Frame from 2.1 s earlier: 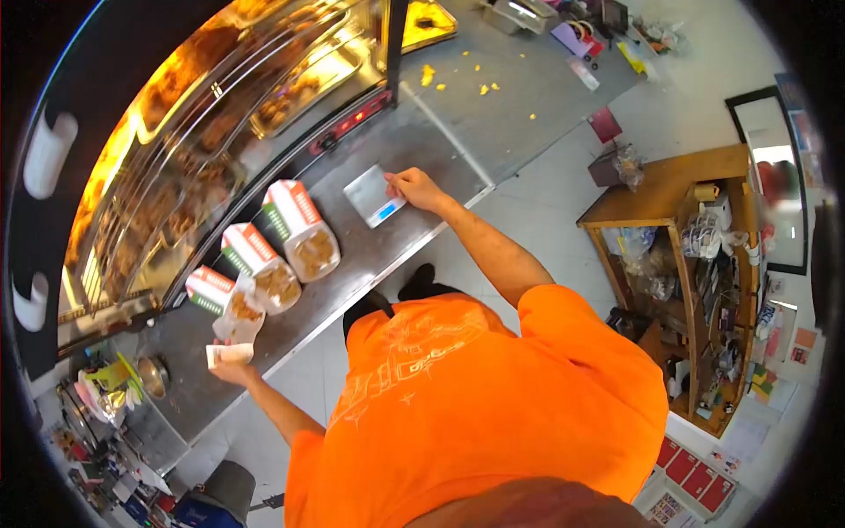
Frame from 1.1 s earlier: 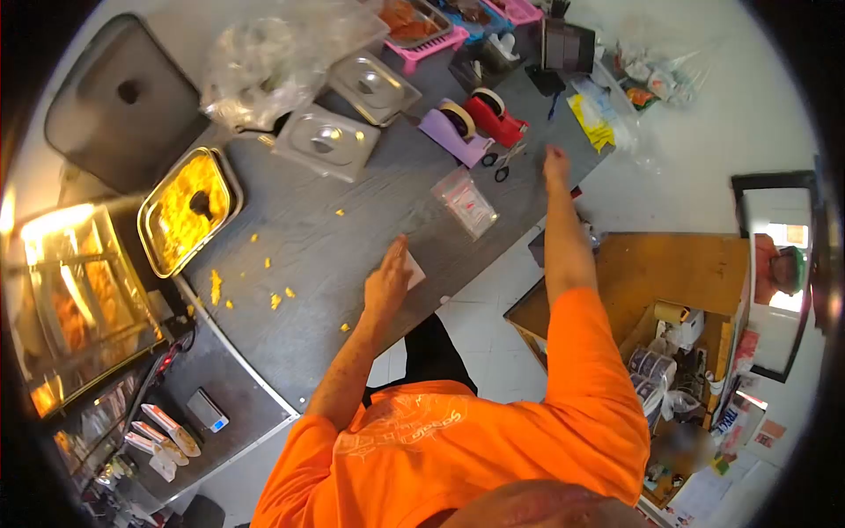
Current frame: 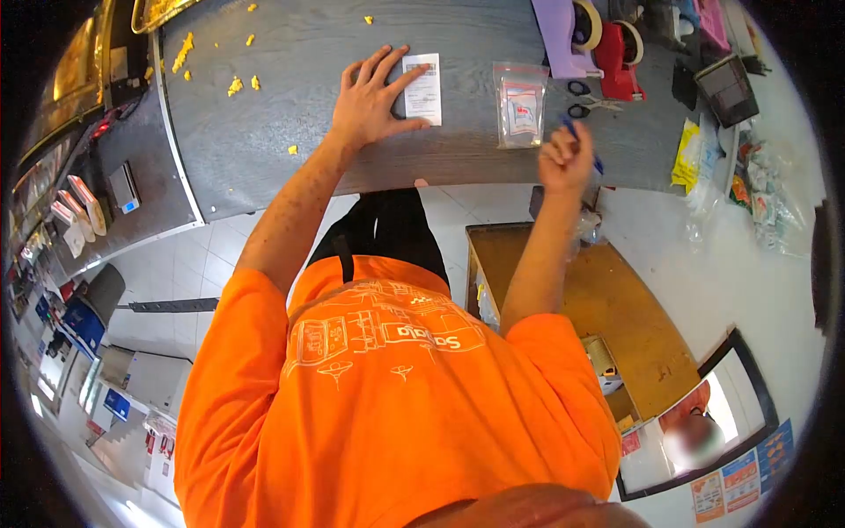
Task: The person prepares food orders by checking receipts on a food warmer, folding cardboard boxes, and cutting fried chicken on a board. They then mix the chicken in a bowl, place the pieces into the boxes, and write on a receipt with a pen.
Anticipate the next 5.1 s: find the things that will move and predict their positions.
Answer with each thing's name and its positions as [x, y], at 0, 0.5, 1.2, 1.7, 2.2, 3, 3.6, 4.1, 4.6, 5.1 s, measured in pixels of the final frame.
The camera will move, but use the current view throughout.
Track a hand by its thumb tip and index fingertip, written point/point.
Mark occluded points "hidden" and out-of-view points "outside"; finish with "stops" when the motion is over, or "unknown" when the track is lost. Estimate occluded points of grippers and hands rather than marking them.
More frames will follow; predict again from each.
blue pen: [582, 145] [459, 144] [460, 143] [440, 137] [469, 147] [467, 146] [461, 145] [431, 94] [426, 87] [431, 84]
right hand: [581, 128]/[579, 130] [453, 115]/[443, 126] [447, 113]/[444, 124] [428, 111]/[431, 120] [462, 118]/[453, 126] [453, 118]/[448, 130] [452, 118]/[448, 129] [431, 81]/[421, 60] [431, 84]/[410, 63] [145, 160]/[145, 151]

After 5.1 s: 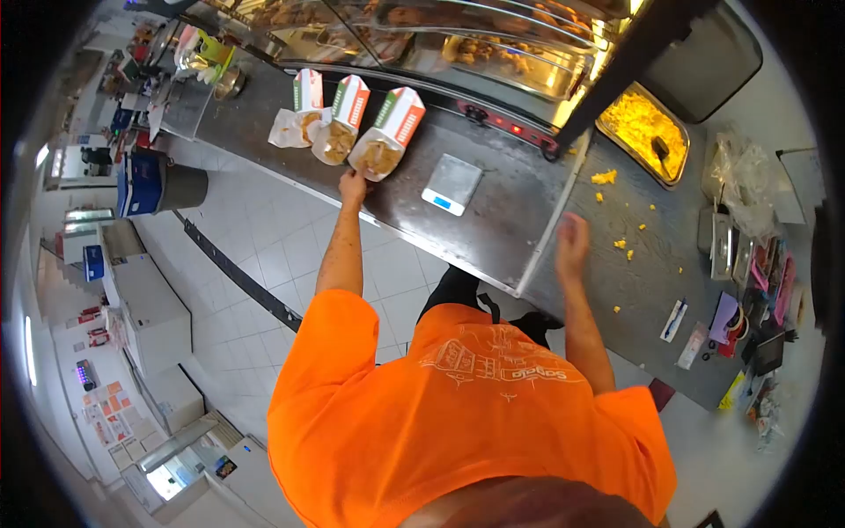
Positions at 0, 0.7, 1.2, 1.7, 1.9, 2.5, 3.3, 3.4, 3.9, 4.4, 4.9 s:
cardboard chicken box: [387, 136] [557, 228] [573, 232] [586, 229] [586, 233] [658, 299] [661, 312] [661, 309] [671, 299] [676, 298] [663, 291]
left hand: [364, 165]/[363, 172] [524, 259]/[514, 253] [558, 214]/[582, 201] [581, 237]/[599, 218] [584, 240]/[606, 218] [664, 304]/[668, 276] [645, 335]/[672, 321] [646, 328]/[674, 324] [665, 310]/[685, 292] [673, 317]/[686, 289] [634, 293]/[640, 268]
right hand: [567, 223]/[567, 216] [591, 224]/[592, 222] [605, 235]/[610, 217] [592, 251]/[607, 244] [606, 249]/[610, 246] [677, 302]/[673, 295] [727, 344]/[728, 343] [734, 337]/[730, 336] [714, 348]/[714, 346] [672, 318]/[669, 326] [662, 305]/[683, 303]

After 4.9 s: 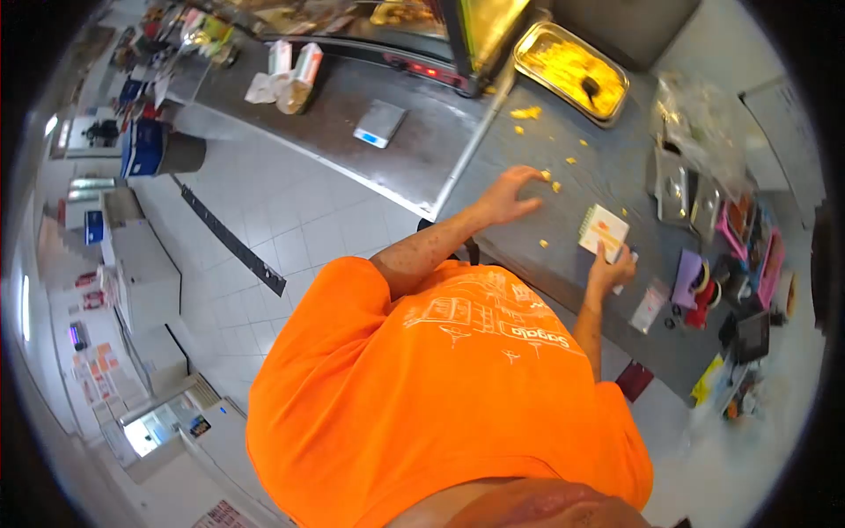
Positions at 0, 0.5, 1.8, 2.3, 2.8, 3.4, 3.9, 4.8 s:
cardboard chicken box: [301, 78] [305, 80] [329, 101] [347, 109] [567, 225] [611, 243] [643, 235] [660, 269]
left hand: [539, 206]/[544, 180] [288, 108]/[288, 114] [328, 120]/[335, 95] [347, 108]/[367, 101] [552, 219]/[545, 166] [601, 239]/[599, 219] [629, 220]/[630, 227] [636, 239]/[646, 250]
right hand: [600, 245]/[626, 244] [461, 159]/[477, 153] [343, 117]/[350, 111] [355, 132]/[358, 118] [569, 246]/[589, 235] [696, 299]/[690, 297] [678, 310]/[676, 308] [648, 277]/[645, 278]

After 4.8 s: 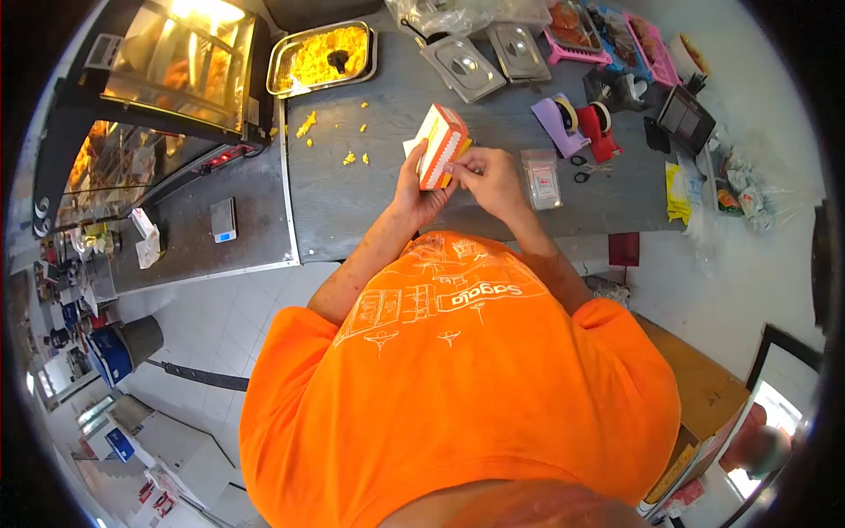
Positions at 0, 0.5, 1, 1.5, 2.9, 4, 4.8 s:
cardboard chicken box: [145, 236] [145, 236] [145, 236] [145, 236] [127, 251] [125, 259] [135, 283]
left hand: [419, 142]/[446, 140] [418, 155]/[442, 167] [439, 135]/[429, 131] [183, 251]/[182, 253] [138, 236]/[131, 235] [158, 263]/[152, 252] [195, 246]/[208, 227]
right hand: [449, 162]/[453, 165] [473, 161]/[489, 160] [461, 154]/[470, 151] [310, 177]/[312, 167] [133, 228]/[132, 218] [158, 241]/[152, 236] [200, 267]/[196, 255]

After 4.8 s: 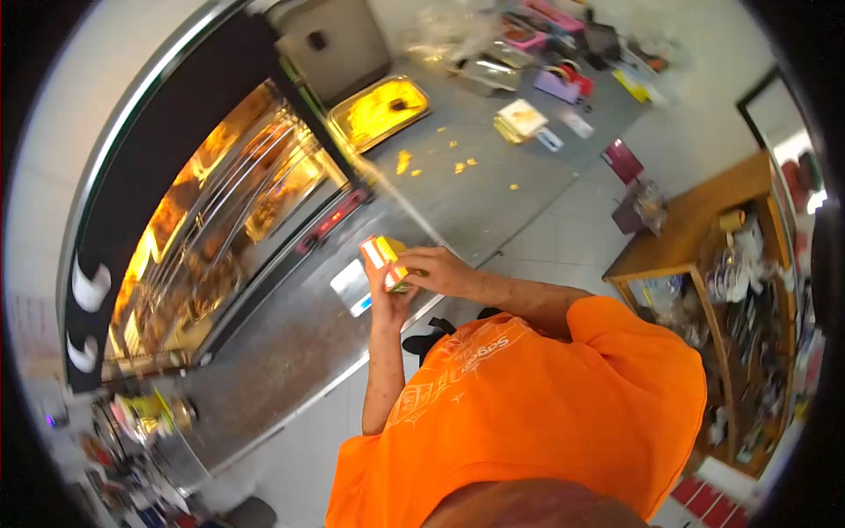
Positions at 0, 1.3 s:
cardboard chicken box: [384, 263] [704, 206]
left hand: [386, 263]/[383, 248] [697, 349]/[704, 337]
right hand: [408, 278]/[398, 266] [601, 423]/[595, 424]

